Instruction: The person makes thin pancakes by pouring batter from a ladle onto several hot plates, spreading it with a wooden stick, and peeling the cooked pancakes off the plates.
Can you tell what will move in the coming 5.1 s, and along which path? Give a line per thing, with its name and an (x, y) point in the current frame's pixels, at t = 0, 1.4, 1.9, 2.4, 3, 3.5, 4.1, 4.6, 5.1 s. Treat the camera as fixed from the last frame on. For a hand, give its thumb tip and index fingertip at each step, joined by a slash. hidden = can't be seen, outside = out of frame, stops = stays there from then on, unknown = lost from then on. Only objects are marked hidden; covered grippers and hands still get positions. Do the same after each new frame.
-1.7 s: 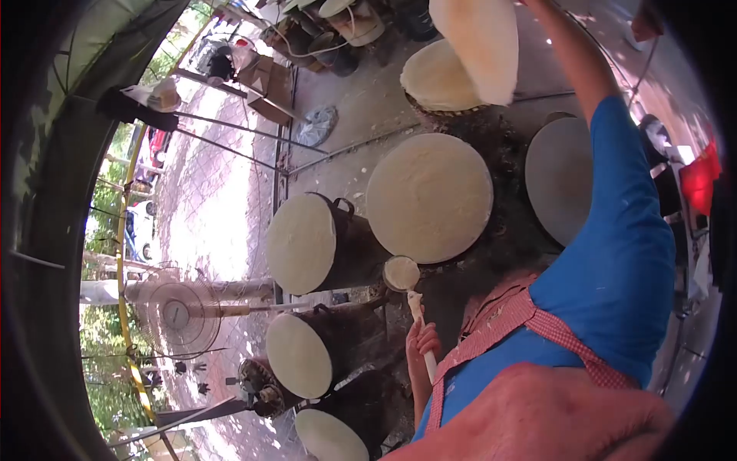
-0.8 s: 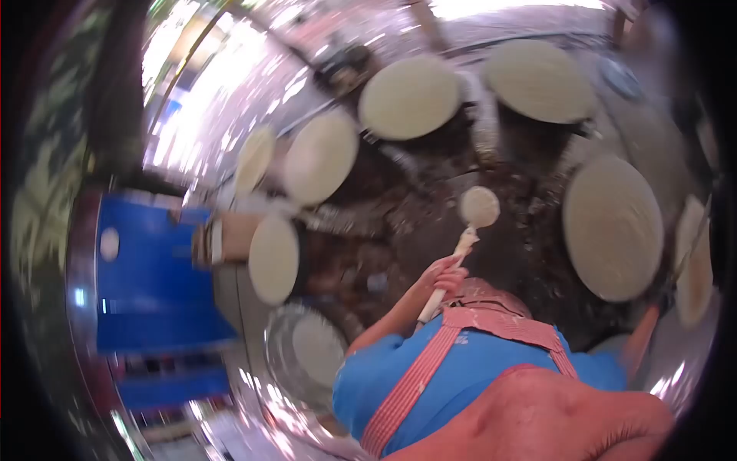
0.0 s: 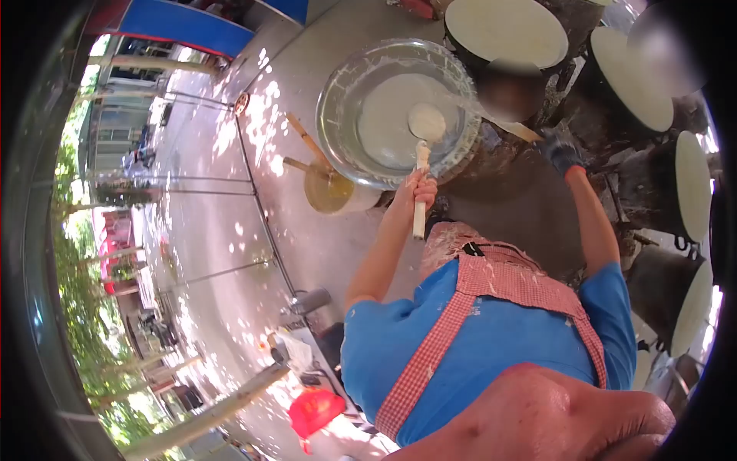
metal ladle with white handle: (423, 159) (204, 22) (348, 71) (549, 281) outside outside (547, 404) (547, 400) (546, 396)
long flat wooden stick: (497, 120) outside (440, 114) (530, 311) (428, 459) (455, 456) (464, 445) (484, 447) outside
left hand: (425, 166)/(423, 177) (220, 37)/(225, 40) (329, 103)/(336, 110) (536, 268)/(531, 294) outside (506, 445)/(504, 459) (548, 387)/(553, 401) (544, 384)/(551, 396) (542, 382)/(552, 394)
right hand: (537, 140)/(542, 136) (444, 56)/(456, 42) (471, 190)/(481, 184) (478, 354)/(482, 349) (406, 440)/(402, 447) (435, 432)/(440, 433) (465, 432)/(457, 435) (467, 438)/(468, 431) (448, 444)/(454, 439)

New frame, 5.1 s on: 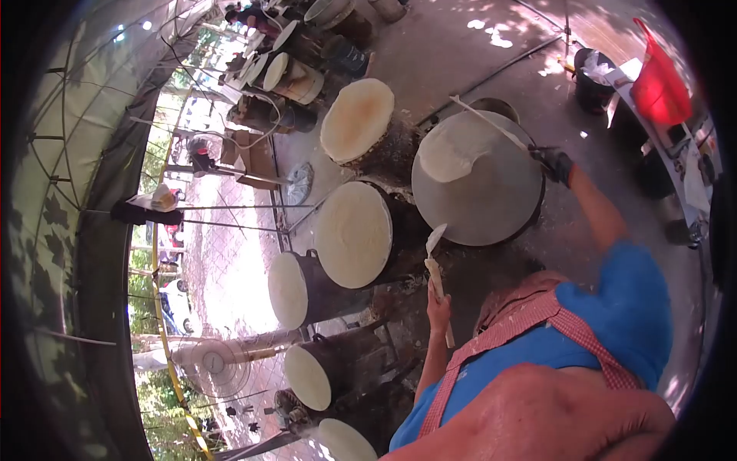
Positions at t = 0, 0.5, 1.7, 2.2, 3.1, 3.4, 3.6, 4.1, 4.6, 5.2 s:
metal ladle with white handle: (435, 274) (433, 296) (446, 339) (449, 344) (410, 378) (420, 377) (425, 380) (460, 346) (458, 338) (435, 343)
long flat wooden stick: (497, 127) (466, 166) (435, 162) (442, 177) (525, 243) (500, 237) (524, 205) (507, 233) (523, 169) (527, 183)
left hand: (446, 297)/(429, 279) (453, 319)/(437, 306) (463, 350)/(455, 346) (466, 356)/(460, 353) (415, 402)/(418, 380) (426, 402)/(430, 382) (430, 398)/(433, 405) (459, 362)/(458, 372) (462, 360)/(459, 369) (437, 354)/(435, 366)
right hand: (528, 160)/(523, 164) (516, 167)/(510, 165) (492, 149)/(487, 150) (496, 151)/(494, 153) (547, 284)/(548, 276) (525, 265)/(527, 258) (541, 245)/(541, 234) (544, 258)/(549, 244) (532, 194)/(534, 182) (543, 219)/(540, 206)

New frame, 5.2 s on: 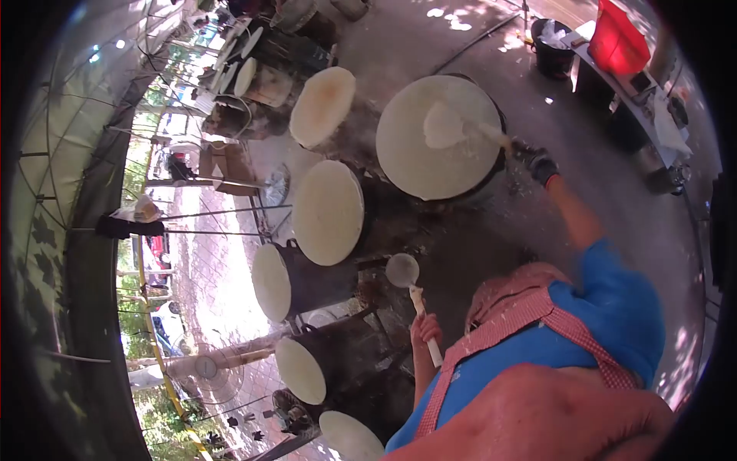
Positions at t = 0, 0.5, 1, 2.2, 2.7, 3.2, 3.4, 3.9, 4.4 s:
metal ladle with white handle: (417, 300) (404, 240) (433, 211) (347, 366) (337, 351) (355, 324) (358, 321) (335, 330) (366, 336)
long flat wooden stick: (486, 131) (483, 136) (472, 174) (328, 282) (385, 192) (400, 208) (391, 176) (397, 221) (365, 259)
left hand: (421, 312)/(421, 324) (408, 248)/(409, 258) (435, 211)/(439, 216) (348, 365)/(350, 369) (339, 357)/(340, 351) (356, 329)/(355, 321) (358, 327)/(358, 318) (344, 342)/(343, 324) (376, 353)/(381, 348)
right hand: (508, 163)/(504, 151) (520, 149)/(515, 139) (515, 202)/(509, 191) (367, 276)/(367, 272) (422, 219)/(425, 212) (446, 210)/(444, 196) (434, 182)/(440, 170) (443, 199)/(433, 184) (367, 205)/(352, 213)

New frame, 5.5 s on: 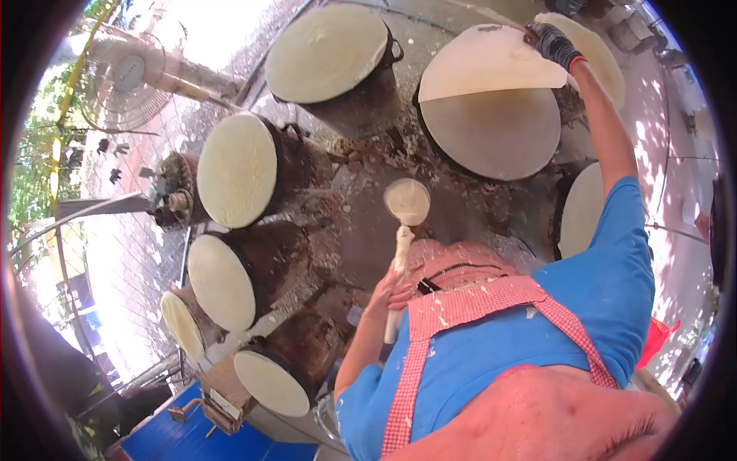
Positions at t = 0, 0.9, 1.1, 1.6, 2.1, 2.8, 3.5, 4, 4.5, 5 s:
metal ladle with white handle: (403, 244) (446, 180) (442, 181) (367, 263) (383, 401) (391, 413) outside outside outside (318, 441)
long flat wooden stick: (493, 16) (634, 98) (631, 89) (539, 56) (319, 313) (368, 421) (352, 438) outside (342, 447) (333, 376)
thin pale pancake: (489, 62) (581, 61) stops
left hand: (396, 272)/(402, 262) (441, 200)/(449, 190) (433, 200)/(445, 188) (368, 278)/(376, 275) (389, 401)/(394, 399) (389, 412)/(393, 411) outside outside outside (327, 444)/(331, 445)
right hand: (526, 35)/(528, 30) (612, 106)/(608, 109) (612, 105)/(608, 109) (551, 104)/(554, 98) (346, 279)/(346, 276) (361, 411)/(357, 406) (360, 426)/(351, 422) outside (361, 433)/(358, 428) (382, 362)/(382, 360)

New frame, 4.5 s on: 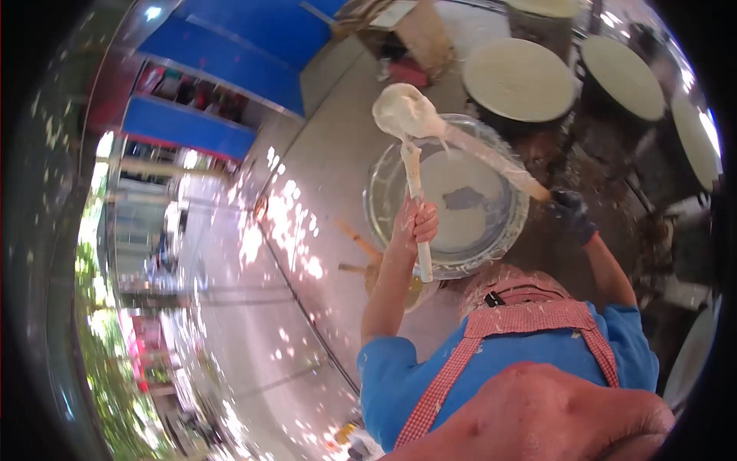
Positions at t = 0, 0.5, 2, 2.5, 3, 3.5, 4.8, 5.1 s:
metal ladle with white handle: (412, 171) (635, 162) hidden (711, 288) (709, 288) (704, 274) (691, 250) (687, 248)
long flat wooden stick: (493, 159) (631, 194) hidden hidden hidden hidden hidden hidden
left hand: (416, 197)/(421, 198) (623, 170)/(632, 179) unknown
right hand: (548, 203)/(550, 199) (637, 256)/(634, 256) (676, 383)/(673, 382) (685, 373)/(680, 376) (670, 395)/(670, 394) (669, 388)/(671, 386) unknown

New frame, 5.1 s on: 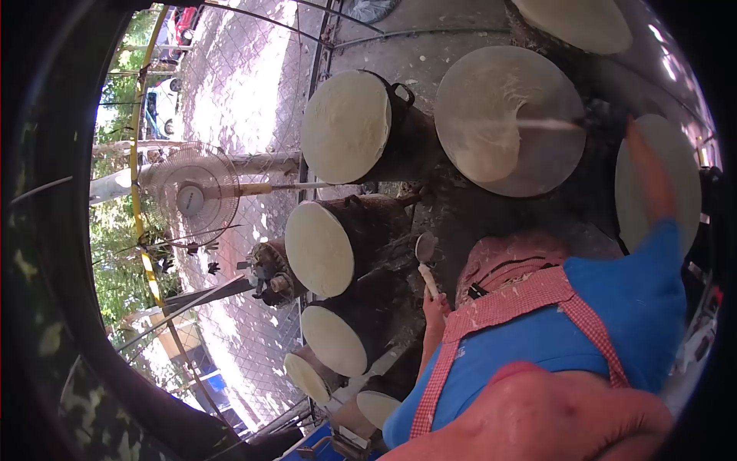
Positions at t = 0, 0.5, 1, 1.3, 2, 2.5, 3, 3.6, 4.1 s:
metal ladle with white handle: (428, 277) (416, 275) (399, 287) (391, 298) (442, 272) (439, 274) (418, 272) (434, 206) (464, 217)
long flat wooden stick: hidden hidden (540, 215) (509, 192) (515, 182) (548, 142) (553, 163) (556, 166) (531, 213)
left hand: (443, 295)/(430, 282) (425, 294)/(417, 278) (403, 307)/(401, 302) (396, 317)/(399, 317) (438, 286)/(432, 295) (439, 295)/(431, 302) (417, 288)/(413, 297) (437, 214)/(435, 222) (463, 223)/(462, 234)

